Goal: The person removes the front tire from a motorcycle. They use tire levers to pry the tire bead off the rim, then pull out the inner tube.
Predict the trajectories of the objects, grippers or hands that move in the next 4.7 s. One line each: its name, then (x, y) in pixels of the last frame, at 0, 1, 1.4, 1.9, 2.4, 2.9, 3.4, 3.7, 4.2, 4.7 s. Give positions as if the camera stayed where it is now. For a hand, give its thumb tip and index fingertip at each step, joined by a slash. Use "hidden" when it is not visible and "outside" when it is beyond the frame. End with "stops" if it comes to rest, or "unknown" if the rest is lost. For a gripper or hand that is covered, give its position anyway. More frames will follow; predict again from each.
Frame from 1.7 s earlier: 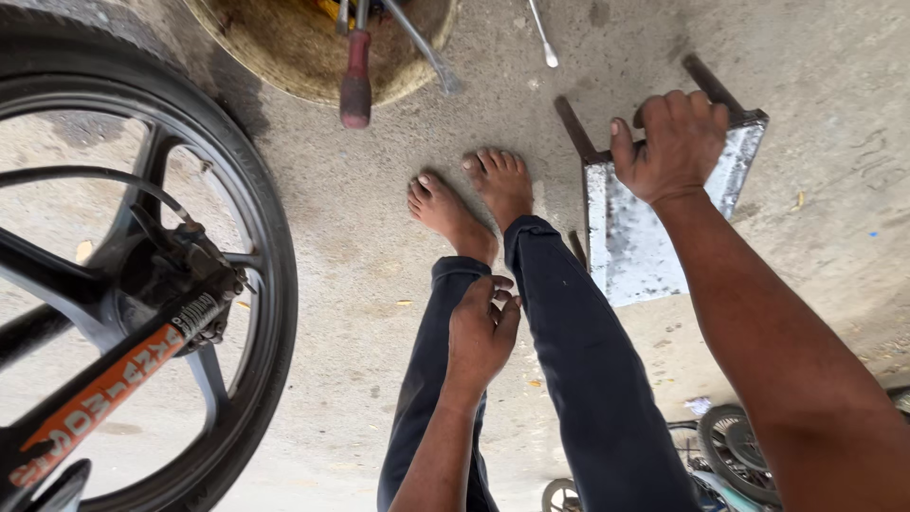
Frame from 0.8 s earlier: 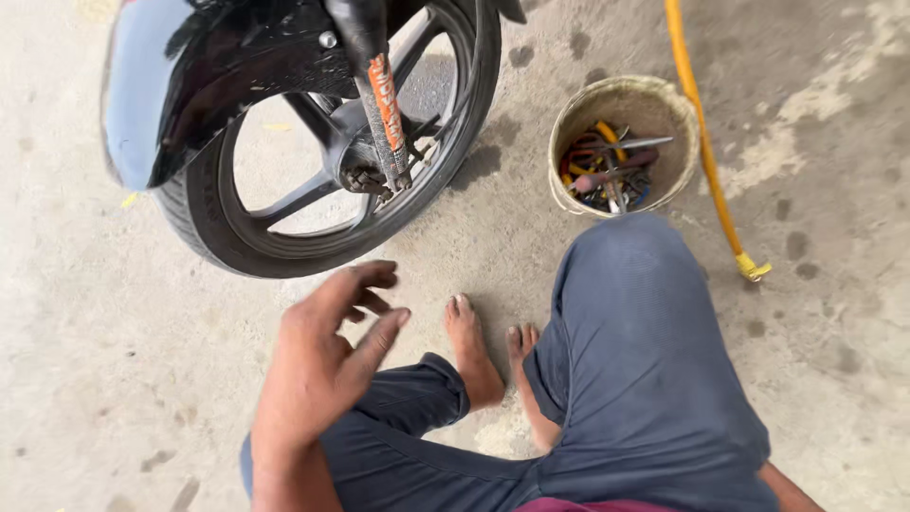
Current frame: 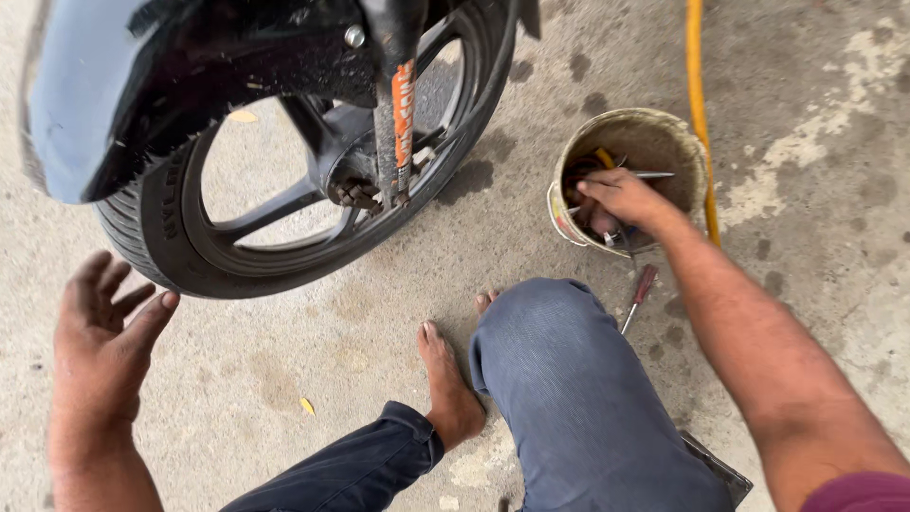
motorcycle front wheel: (320, 164) (342, 173) (353, 157) (334, 133) (336, 157) (342, 154) (312, 191) (373, 201) (432, 162) (437, 166)
small valve core tool: hidden hidden (683, 148) (546, 195) (361, 260) (402, 242) (400, 237) (412, 224) (409, 263) (411, 261)
left hand: (172, 294)/(101, 250) (233, 281)/(107, 221) (240, 262)/(131, 221) (251, 291)/(122, 268) (241, 303)/(200, 288) (276, 306)/(212, 285) (114, 292)/(165, 245) (242, 302)/(289, 305) (403, 295)/(405, 285) (409, 302)/(396, 306)
right hand: (582, 185)/(581, 194) (603, 185)/(596, 173) (671, 143)/(690, 140) (391, 188)/(414, 178) (350, 262)/(337, 252) (400, 239)/(403, 237) (397, 246)/(394, 238) (410, 241)/(408, 226) (397, 269)/(387, 244) (403, 275)/(399, 247)

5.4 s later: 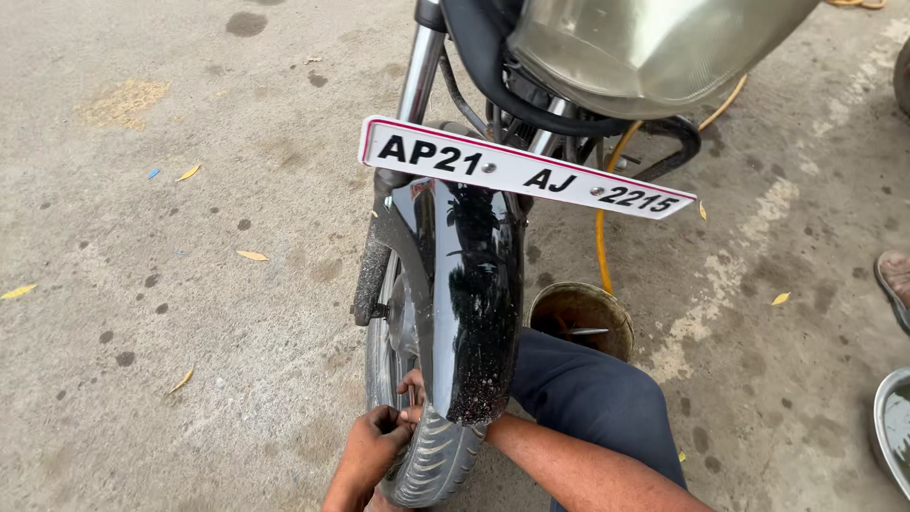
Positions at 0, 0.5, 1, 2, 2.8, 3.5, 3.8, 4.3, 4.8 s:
motorcycle front wheel: (419, 370) (424, 378) (425, 385) (423, 385) (422, 391) (421, 396) (421, 398) (426, 390) (425, 385)
left hand: (406, 428)/(404, 431) (411, 406)/(409, 401) (407, 410)/(410, 417) (403, 416)/(408, 421) (406, 421)/(411, 432) (408, 429)/(416, 430) (413, 427)/(422, 433) (415, 421)/(422, 432) (422, 420)/(419, 432)
right hand: (404, 415)/(400, 391) (404, 407)/(403, 398) (400, 410)/(401, 396) (394, 410)/(394, 405) (399, 405)/(400, 406) (399, 410)/(401, 415) (398, 411)/(402, 417) (399, 401)/(406, 410) (402, 393)/(417, 409)

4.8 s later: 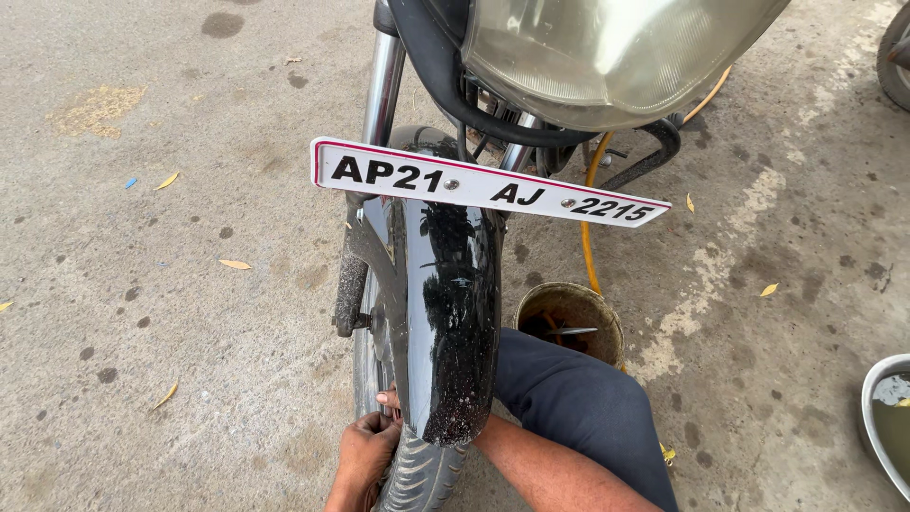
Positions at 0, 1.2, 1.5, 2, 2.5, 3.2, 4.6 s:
right hand: (379, 395)/(394, 411) (380, 404)/(388, 403) (385, 398)/(382, 391) (391, 393)/(392, 386) stops

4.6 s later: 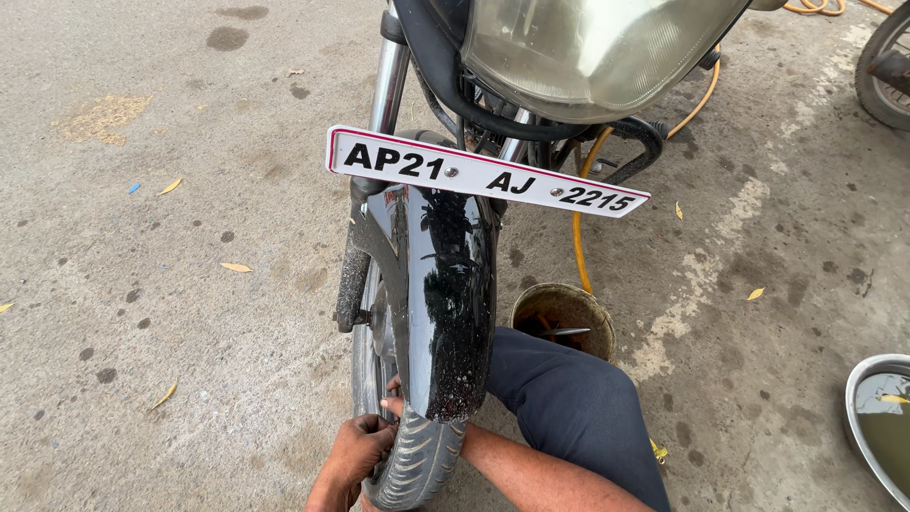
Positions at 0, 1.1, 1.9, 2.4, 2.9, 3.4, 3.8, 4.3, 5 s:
motorcycle front wheel: (405, 370) (407, 363) (404, 352) (408, 353) (370, 350) (347, 364) (316, 321) (301, 320) (362, 313)
small valve core tool: hidden hidden (401, 407) hidden hidden hidden hidden (463, 482) (463, 482)
left hand: (395, 430)/(398, 437) (403, 427)/(398, 432) (405, 422)/(399, 429) (403, 405)/(401, 410) (370, 402)/(369, 398) (415, 379)/(352, 363) (273, 300)/(179, 283) (280, 290)/(181, 268) (304, 323)/(247, 293)
right hand: (390, 399)/(390, 390) (393, 396)/(394, 388) (404, 386)/(398, 376) (401, 388)/(406, 403) (388, 375)/(375, 377) (356, 370)/(351, 387) (417, 470)/(437, 461) (412, 451)/(411, 426) (627, 418)/(632, 417)

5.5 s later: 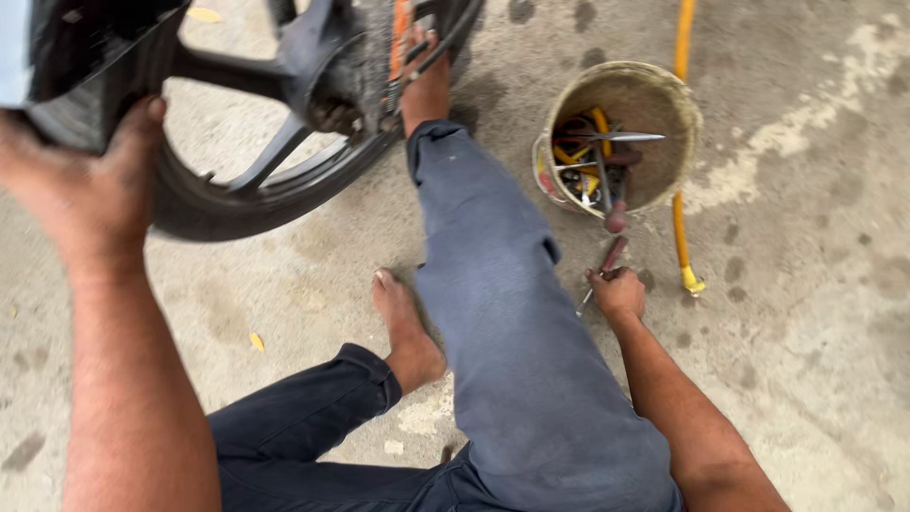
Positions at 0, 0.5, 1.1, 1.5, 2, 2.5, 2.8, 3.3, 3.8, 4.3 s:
motorcycle front wheel: (299, 92) (228, 94) (191, 126) (183, 71) (155, 77) (229, 60) (93, 120) (184, 80) (109, 87) (199, 85)
red-handled tire lever: (603, 273) (581, 270) (488, 259) (359, 275) (202, 166) (232, 210) (291, 224) (229, 158) (252, 200) (205, 151)
left hand: (145, 139)/(36, 83) (165, 107)/outside (127, 77)/outside (167, 154)/(9, 80) (138, 128)/outside (189, 165)/(117, 131) (129, 149)/outside (173, 181)/(38, 136) (127, 142)/outside (174, 190)/(76, 155)
right hand: (588, 275)/(608, 282) (676, 255)/(677, 237) (533, 307)/(537, 246) (389, 295)/(381, 242) (200, 176)/(203, 160) (256, 230)/(236, 184) (331, 239)/(321, 188) (252, 182)/(244, 145) (287, 219)/(275, 176) (230, 173)/(219, 142)

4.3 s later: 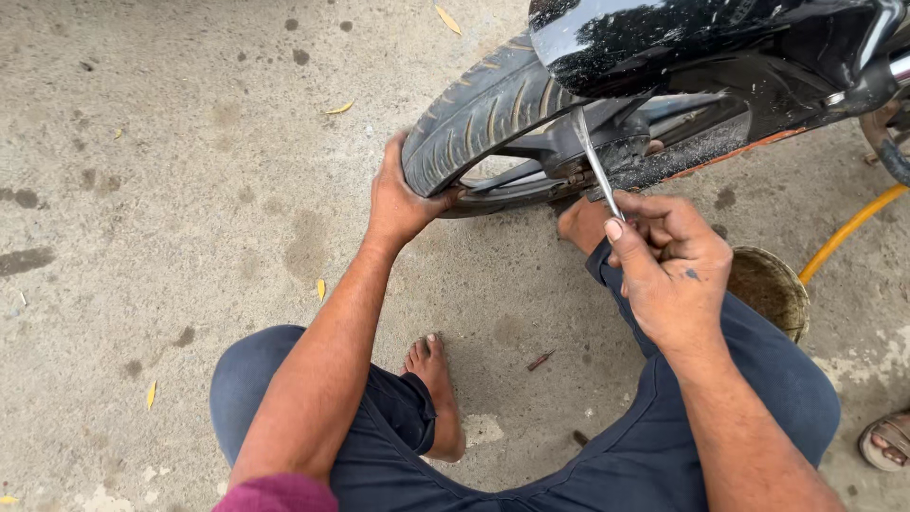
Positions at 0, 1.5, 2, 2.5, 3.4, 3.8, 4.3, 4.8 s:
motorcycle front wheel: (555, 139) (575, 124) (561, 160) (577, 151) (573, 163) (561, 194) (587, 187) (584, 183)
red-handled tire lever: (610, 202) (649, 237) (602, 230) (618, 244) (546, 245) (604, 354) (688, 299) (467, 196)
left hand: (467, 187)/(416, 123) (539, 150)/(504, 26) (477, 205)/(425, 135) (529, 174)/(490, 52) (469, 208)/(436, 143) (469, 172)/(475, 210) (570, 238)/(564, 286) (572, 252)/(579, 233)
right hand: (613, 223)/(619, 201) (644, 262)/(656, 234) (598, 249)/(605, 219) (616, 261)/(621, 234) (540, 263)/(546, 242) (579, 356)/(584, 335) (734, 317)/(639, 279) (434, 203)/(459, 211)

